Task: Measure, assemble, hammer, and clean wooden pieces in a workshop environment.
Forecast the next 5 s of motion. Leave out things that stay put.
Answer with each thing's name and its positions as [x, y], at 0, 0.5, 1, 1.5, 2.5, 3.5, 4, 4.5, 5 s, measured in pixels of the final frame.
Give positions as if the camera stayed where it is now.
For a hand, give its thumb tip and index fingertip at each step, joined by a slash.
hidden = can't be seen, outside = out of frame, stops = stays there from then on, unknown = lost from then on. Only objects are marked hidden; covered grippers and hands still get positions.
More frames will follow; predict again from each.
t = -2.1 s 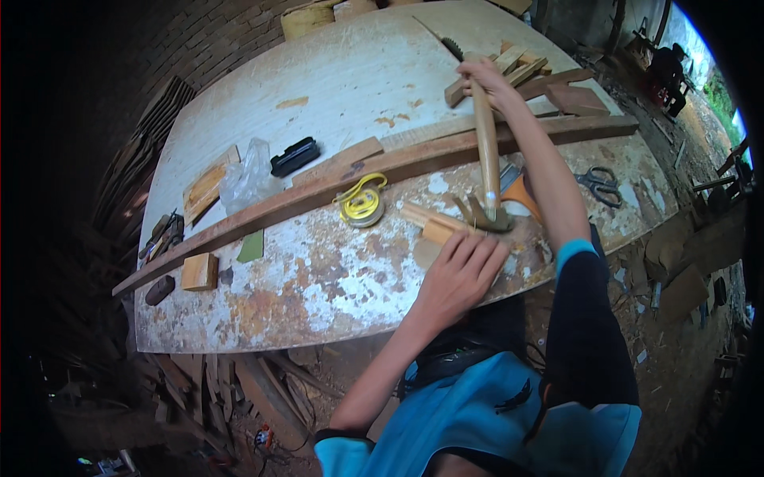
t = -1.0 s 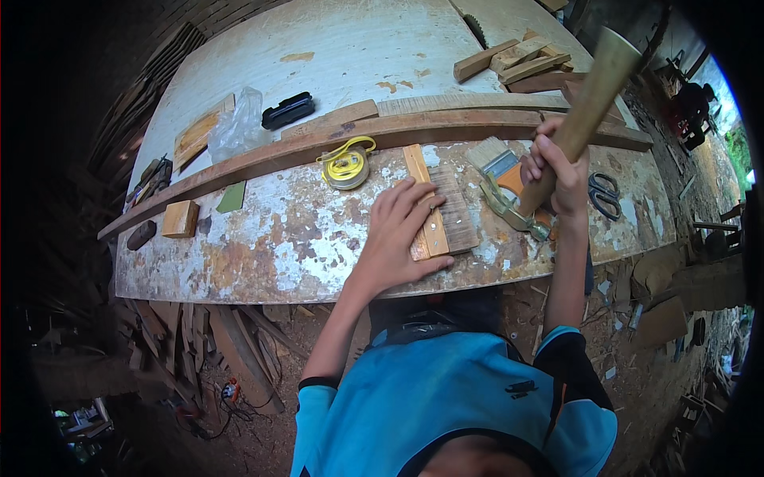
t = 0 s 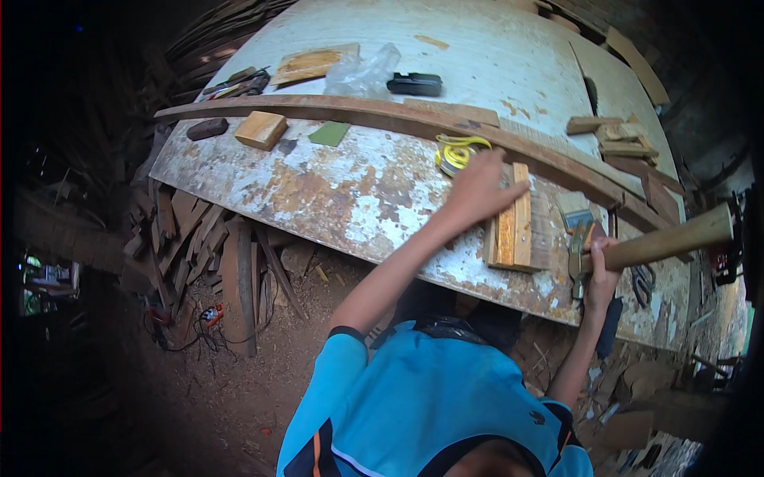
claw hammer with wooden handle: [639, 250] [642, 238] [639, 304] [595, 316] [611, 258] [616, 252] [575, 291] [568, 298] [571, 296]
joined wooden block assembly: [513, 224] [545, 195] [545, 182] [536, 178] [538, 183] [523, 174] [528, 171] [508, 207] [535, 195]
left hand: [528, 189]/[510, 160] [565, 175]/[560, 144] [553, 177]/[561, 158] [543, 179]/[547, 153] [546, 180]/[548, 159] [523, 166]/[525, 147] [527, 164]/[528, 143] [524, 170]/[509, 179] [509, 190]/[531, 152]
right hand: [595, 250]/[603, 244] [682, 203]/[697, 185] [691, 362]/[694, 362] [606, 360]/[585, 333] [588, 274]/[605, 243] [590, 264]/[613, 235] [561, 287]/[574, 265] [557, 296]/[565, 275] [560, 293]/[567, 272]

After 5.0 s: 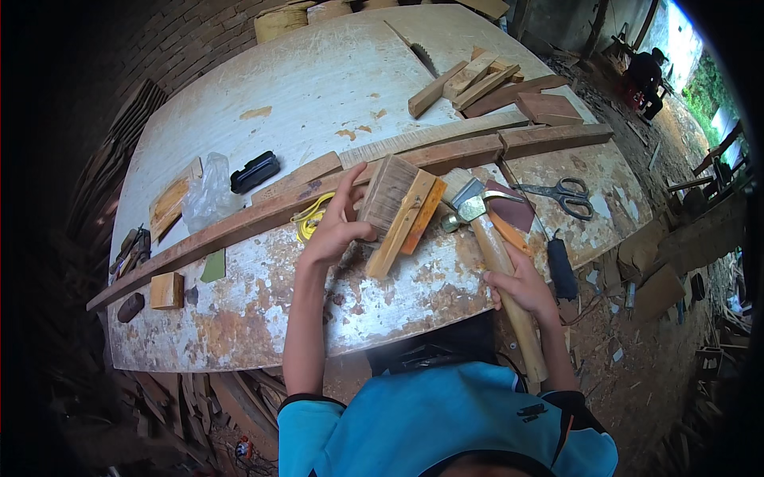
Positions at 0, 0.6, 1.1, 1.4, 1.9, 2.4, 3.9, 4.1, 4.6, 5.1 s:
claw hammer with wooden handle: [501, 270] [502, 268] [496, 274] [504, 270] [501, 278] [517, 258] [526, 250] [518, 249] [525, 253] [525, 253]
joined wooden block assembly: [401, 212] [402, 175] [397, 183] [392, 187] [386, 184] [398, 187] [402, 234] [401, 240] [391, 249] [393, 248]
left hand: [371, 230]/[375, 173] [397, 218]/[363, 159] [390, 226]/[358, 172] [391, 225]/[362, 176] [391, 220]/[354, 182] [398, 230]/[364, 182] [395, 216]/[387, 182] [390, 216]/[390, 187] [390, 223]/[397, 201] [387, 221]/[393, 205]
right hand: [487, 277]/[484, 250] [488, 276]/[486, 255] [485, 286]/[486, 255] [493, 291]/[493, 249] [489, 299]/[493, 243] [501, 284]/[501, 227] [507, 253]/[508, 218] [494, 247]/[502, 217] [399, 245]/[411, 232] [401, 241]/[418, 239]

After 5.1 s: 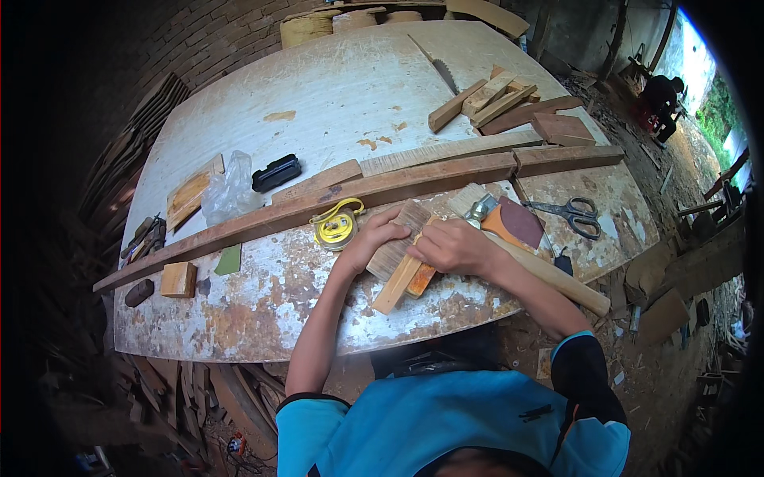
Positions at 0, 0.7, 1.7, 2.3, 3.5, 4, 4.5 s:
orange-handled paintbrush: [494, 218] [494, 218] [494, 218] [494, 218] [492, 213] [490, 217] [522, 195]
left hand: [401, 228]/[408, 214] [403, 231]/[397, 213] [227, 201]/[225, 190] [221, 200]/[224, 191] unknown
right hand: [414, 248]/[430, 246] [471, 195]/[472, 197] [405, 239]/[407, 233] [405, 235]/[406, 230] [516, 234]/[522, 224] [516, 241]/[522, 225] [555, 184]/[558, 174]

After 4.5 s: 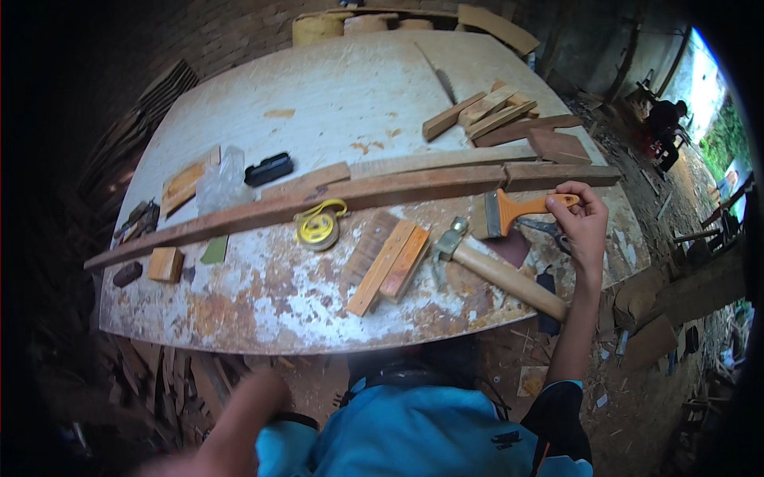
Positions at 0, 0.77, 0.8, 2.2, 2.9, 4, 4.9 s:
joined wooden block assembly: [384, 261] [338, 311] [328, 313] [255, 280] [243, 295] [235, 303] [235, 303]
orange-handled paintbrush: [509, 212] [409, 355] [419, 341] [575, 251] [570, 251] [564, 245] [569, 230]
left hand: outside/[115, 464] [333, 341]/[312, 278] [315, 348]/[296, 285] [244, 280]/[220, 261] [240, 295]/[220, 261] [500, 152]/[508, 140] [486, 136]/[482, 125]
right hand: [545, 204]/[550, 194] [403, 364]/[386, 357] [408, 352]/[393, 341] [556, 273]/[580, 251] [560, 270]/[572, 248] [552, 269]/[568, 244] [551, 266]/[566, 248]

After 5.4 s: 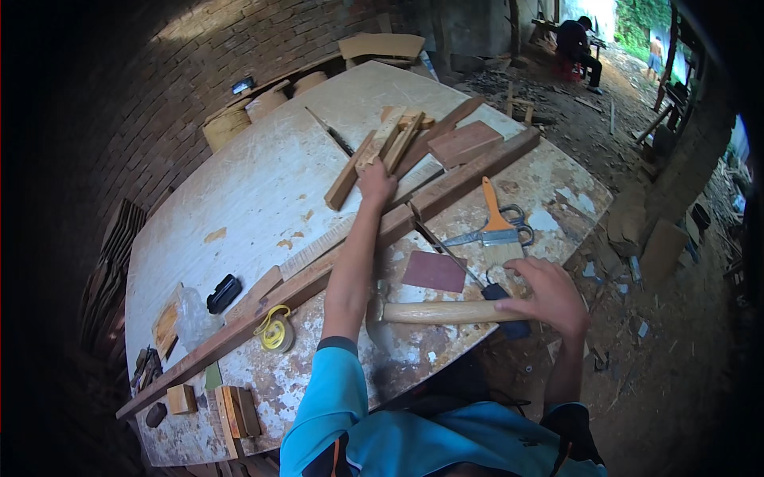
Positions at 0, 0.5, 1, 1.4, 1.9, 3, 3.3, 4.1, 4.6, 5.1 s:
claw hammer with wooden handle: [454, 311] [456, 314] [555, 209] [555, 238] stops
narrow hand saw with dark handle: [477, 281] [477, 281] [477, 281] [477, 281] [490, 289] [289, 402] [277, 389] [281, 389] [278, 366] [305, 322]
thin light wooden strip: [402, 143] [355, 155] [297, 265] [307, 262] [305, 257] [295, 260] stops
left hand: [390, 172]/[381, 163] [319, 198]/[328, 200] [252, 316]/[251, 300] [275, 314]/[271, 279] [281, 306]/[273, 280] [200, 358]/[231, 386] [190, 367]/[222, 374] [193, 357]/[224, 380] [200, 321]/[228, 341] [245, 293]/[270, 295]
right hand: [506, 302]/[513, 272] [514, 315]/[509, 301] [575, 249]/[587, 232] [530, 279]/[540, 264] [527, 326]/[528, 320] [328, 429]/[335, 426] [324, 403]/[338, 383] [327, 412]/[330, 411] [319, 396]/[340, 379] [352, 352]/[362, 347]

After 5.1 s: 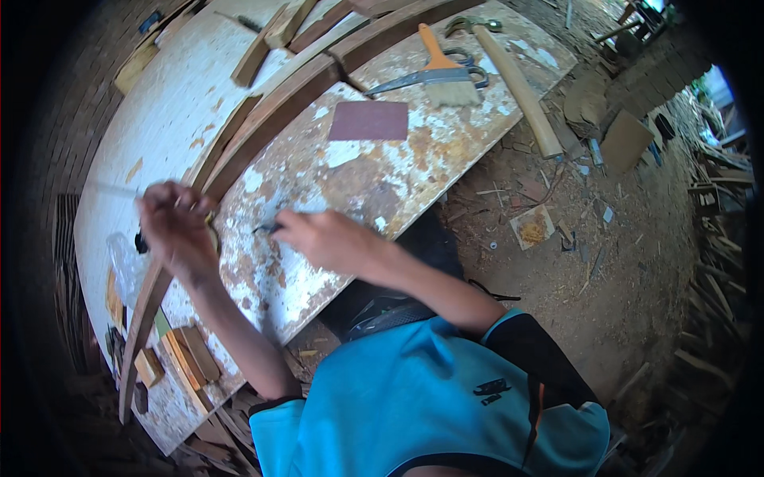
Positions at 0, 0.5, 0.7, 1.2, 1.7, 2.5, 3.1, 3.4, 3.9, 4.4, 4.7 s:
narrow hand saw with dark handle: [215, 217] [246, 162] [255, 143] [248, 136] [260, 129] [251, 153] [293, 112] [231, 139] [224, 125] [261, 164] [248, 151]
thin light wooden strip: [221, 143] [221, 143] [221, 143] [221, 143] [221, 143] [221, 143] [221, 143] [221, 155] [226, 147] [223, 162] [234, 161]
left hand: [135, 202]/[164, 195] [198, 171]/[213, 177] [218, 165]/[231, 175] [255, 169]/[260, 174] [224, 160]/[242, 156] [239, 184]/[248, 158] [234, 170]/[227, 152] [241, 171]/[210, 164] [251, 165]/[215, 159] [245, 171]/[211, 163] [246, 168]/[216, 157]
right hand: [280, 242]/[292, 233] [286, 196]/[303, 207] [294, 186]/[310, 203] [288, 186]/[308, 197] [278, 188]/[297, 190] [291, 216]/[293, 224] [312, 176]/[320, 182] [257, 165]/[268, 164] [260, 167]/[264, 159] [294, 195]/[289, 184] [253, 173]/[255, 165]

